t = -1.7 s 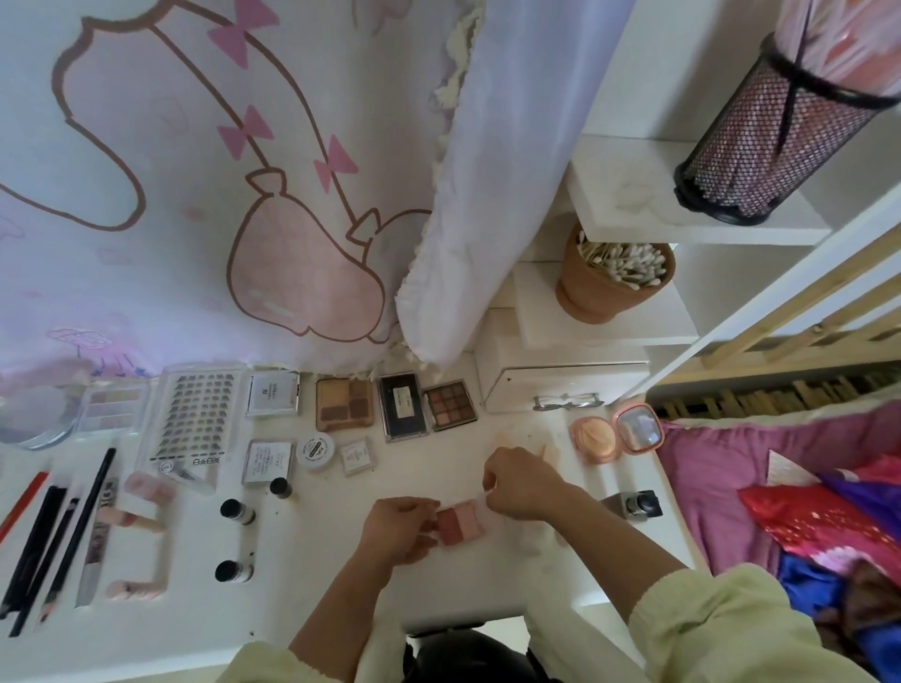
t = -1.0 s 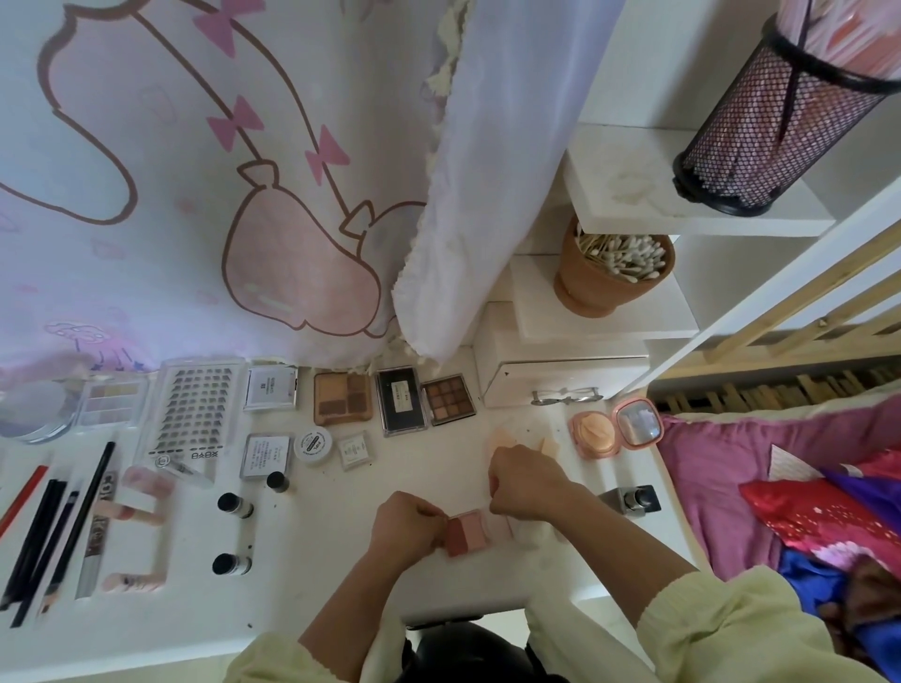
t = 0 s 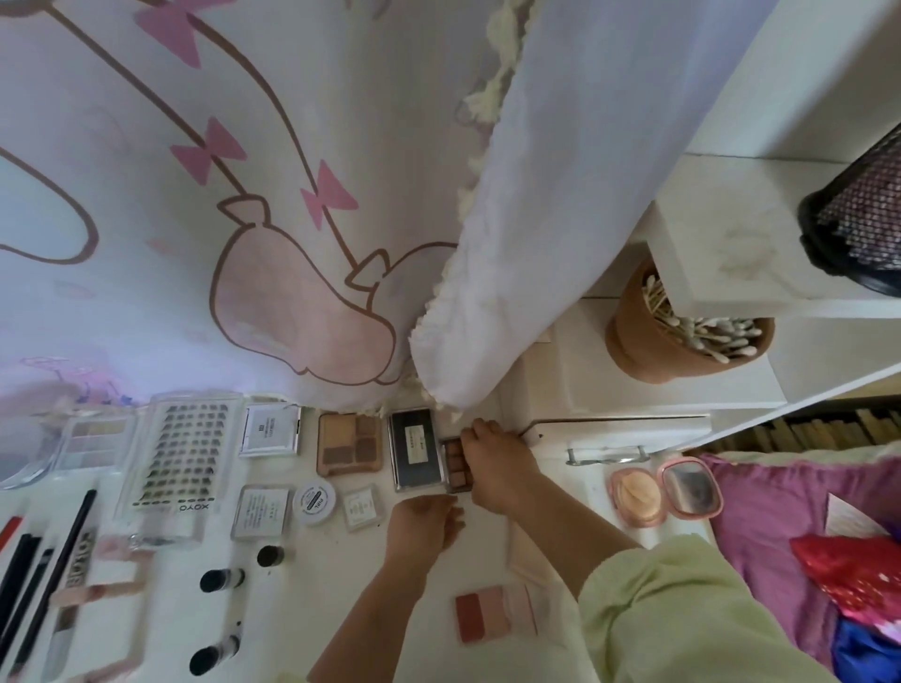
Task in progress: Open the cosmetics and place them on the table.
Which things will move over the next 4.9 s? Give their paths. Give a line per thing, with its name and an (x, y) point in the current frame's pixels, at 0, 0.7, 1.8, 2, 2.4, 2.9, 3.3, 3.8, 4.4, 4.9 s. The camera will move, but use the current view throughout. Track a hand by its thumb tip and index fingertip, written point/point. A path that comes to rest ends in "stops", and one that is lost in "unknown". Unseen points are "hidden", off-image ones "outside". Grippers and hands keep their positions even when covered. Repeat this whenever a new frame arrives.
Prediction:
nine-pan brown eyeshadow palette: (459, 463) (461, 508) (473, 519) (472, 520) (473, 517) (485, 520) (444, 484) (454, 476) (441, 496) (443, 505)
left hand: (451, 501)/(458, 506) (441, 514)/(437, 511) (426, 500)/(440, 502) (423, 494)/(440, 499) (418, 491)/(445, 495) (463, 516)/(462, 500) (409, 472)/(422, 483) (401, 456)/(441, 474) (416, 461)/(462, 458) (417, 456)/(454, 456)
right hand: (482, 479)/(469, 439) (472, 541)/(466, 472) (484, 489)/(478, 509) (488, 491)/(477, 504) (482, 501)/(478, 515) (506, 497)/(496, 520) (495, 464)/(479, 505) (498, 477)/(483, 470) (470, 531)/(458, 493) (452, 547)/(464, 529)

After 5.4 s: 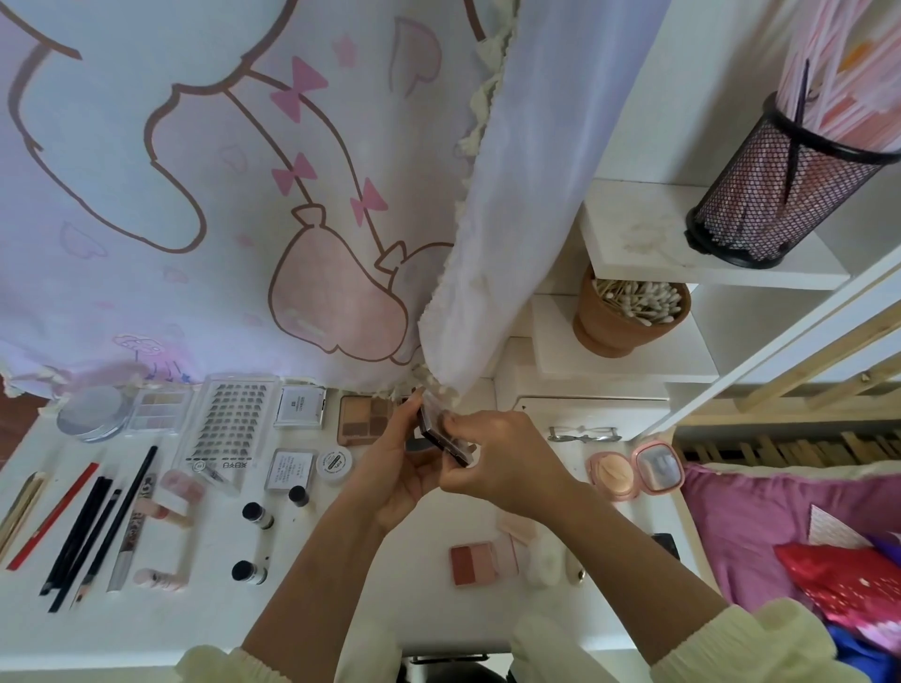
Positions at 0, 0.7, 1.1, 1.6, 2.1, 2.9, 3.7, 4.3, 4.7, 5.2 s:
nine-pan brown eyeshadow palette: (443, 434) (437, 430) (438, 444) (444, 476) (458, 499) stops
black rectangular powder compact: (417, 441) (417, 441) (417, 441) (417, 441) (417, 441) (417, 441) (389, 336) (385, 337) (397, 343) (409, 367)
left hand: (426, 394)/(456, 408) (421, 395)/(456, 412) (430, 406)/(470, 437) (414, 445)/(442, 477) (434, 501)/(441, 509) (418, 472)/(431, 475) (407, 435)/(411, 443) (404, 433)/(413, 441) (405, 442)/(410, 400) (425, 433)/(420, 411)
right hand: (443, 457)/(448, 453) (454, 444)/(446, 430) (478, 403)/(469, 395) (487, 444)/(484, 432) (497, 473)/(499, 460) (477, 440)/(479, 418) (444, 439)/(443, 441) (426, 426)/(437, 444) (448, 411)/(447, 423) (473, 414)/(466, 424)

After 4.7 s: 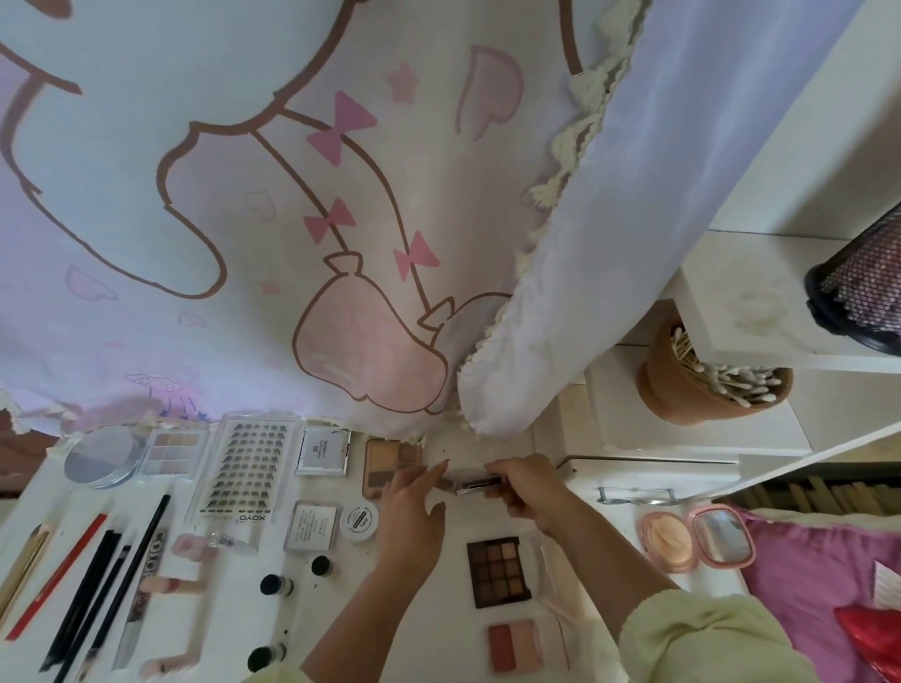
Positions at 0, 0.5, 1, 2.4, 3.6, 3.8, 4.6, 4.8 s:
black rectangular powder compact: (472, 483) (499, 527) (534, 566) (519, 552) (529, 596) (530, 615) stops
left hand: (438, 502)/(444, 454) (464, 500)/(458, 474) (483, 524)/(488, 523) (434, 448)/(461, 452) (466, 464)/(469, 446) (475, 474)/(480, 459) (493, 489)/(490, 465) (491, 487)/(491, 462)
right hand: (487, 468)/(484, 480) (518, 479)/(511, 493) (518, 449)/(519, 485) (508, 496)/(506, 464) (499, 498)/(479, 489) (498, 505)/(481, 498) (500, 526)/(494, 538) (500, 520)/(493, 531)

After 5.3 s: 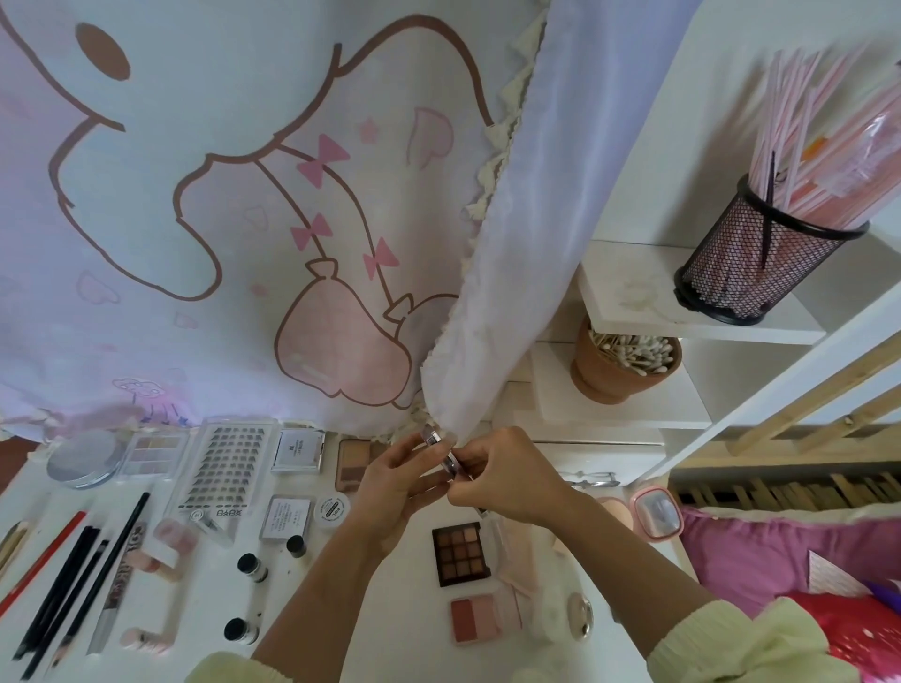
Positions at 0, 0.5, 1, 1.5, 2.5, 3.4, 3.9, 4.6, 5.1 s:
black rectangular powder compact: (449, 459) (448, 464) (450, 469) (457, 469) (418, 440) (442, 468) stops
left hand: (446, 448)/(447, 434) (447, 456)/(450, 442) (449, 456)/(450, 445) (451, 460)/(455, 447) (390, 400)/(429, 411) (424, 458)/(436, 478) (417, 463)/(430, 466) (353, 549)/(357, 526) (355, 545)/(372, 529)
right hand: (458, 484)/(454, 492) (457, 489)/(457, 497) (459, 489)/(457, 498) (461, 477)/(467, 482) (448, 412)/(455, 417) (480, 460)/(475, 470) (469, 450)/(470, 457) (376, 533)/(376, 487) (370, 556)/(389, 508)

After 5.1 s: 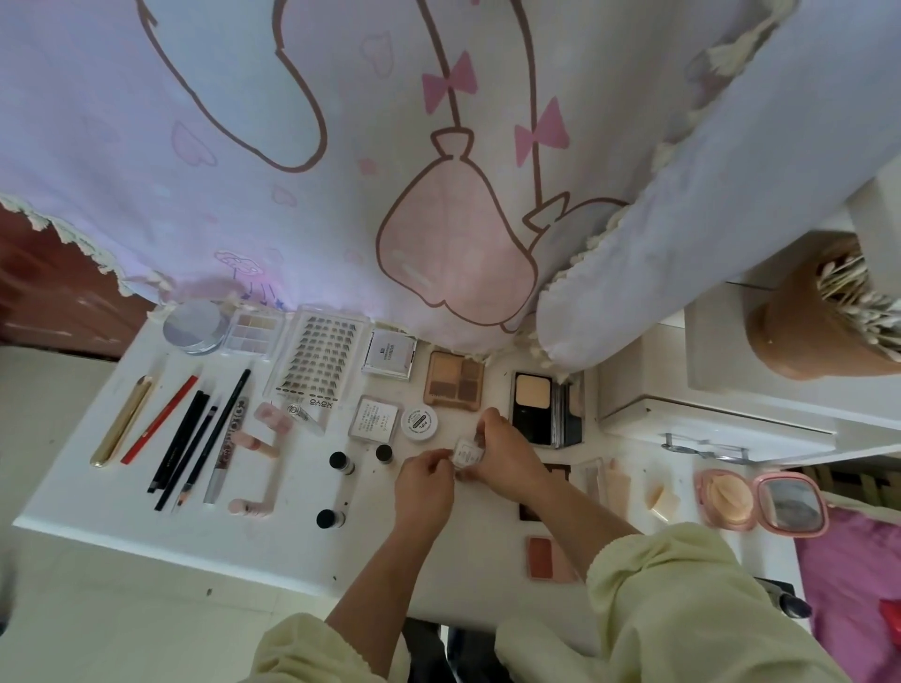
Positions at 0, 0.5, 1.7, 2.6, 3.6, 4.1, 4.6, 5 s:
small clear square eyeshadow case: (466, 453) (482, 454) (525, 431) (515, 448) (503, 434) (509, 444) (502, 452) (489, 454)
left hand: (441, 464)/(458, 450) (451, 441)/(466, 475) (505, 424)/(509, 422) (516, 437)/(512, 418) (496, 416)/(515, 418) (497, 417)/(514, 416) (500, 430)/(520, 437) (468, 448)/(480, 454)
right hand: (454, 475)/(477, 432) (487, 461)/(486, 446) (542, 437)/(525, 441) (519, 458)/(521, 443) (514, 448)/(500, 435) (520, 466)/(524, 473) (513, 444)/(508, 440) (517, 447)/(518, 452)

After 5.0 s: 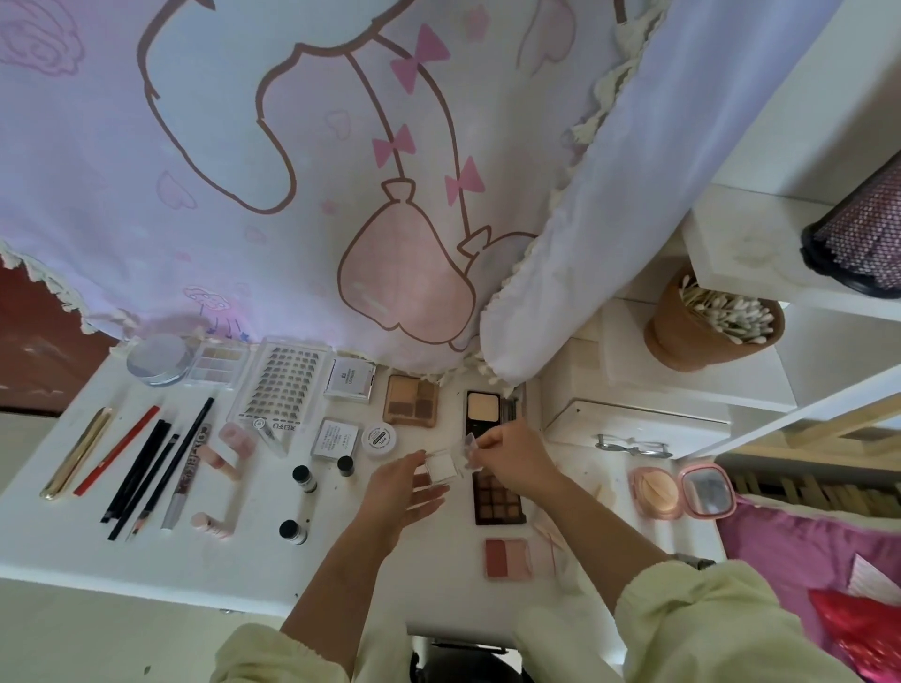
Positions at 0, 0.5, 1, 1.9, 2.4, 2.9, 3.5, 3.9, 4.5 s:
small clear square eyeshadow case: (443, 465) (442, 484) (441, 493) (442, 549) stops
small round white jar: (379, 438) (379, 438) (379, 438) (379, 438) (377, 438) (411, 447) (453, 469) (439, 480) (444, 482)
left hand: (424, 456)/(435, 462) (419, 488)/(428, 478) (419, 492)/(428, 494) (390, 487)/(402, 490) (378, 494)/(395, 494) (377, 489)/(394, 492) (402, 468)/(416, 492) (420, 460)/(436, 489) (427, 460)/(448, 495)
right hand: (468, 454)/(468, 460) (476, 487)/(473, 493) (474, 506)/(475, 509) (428, 470)/(436, 455) (370, 458)/(382, 422) (408, 448)/(421, 446) (458, 468)/(447, 458) (434, 495)/(447, 460) (432, 503)/(444, 458)

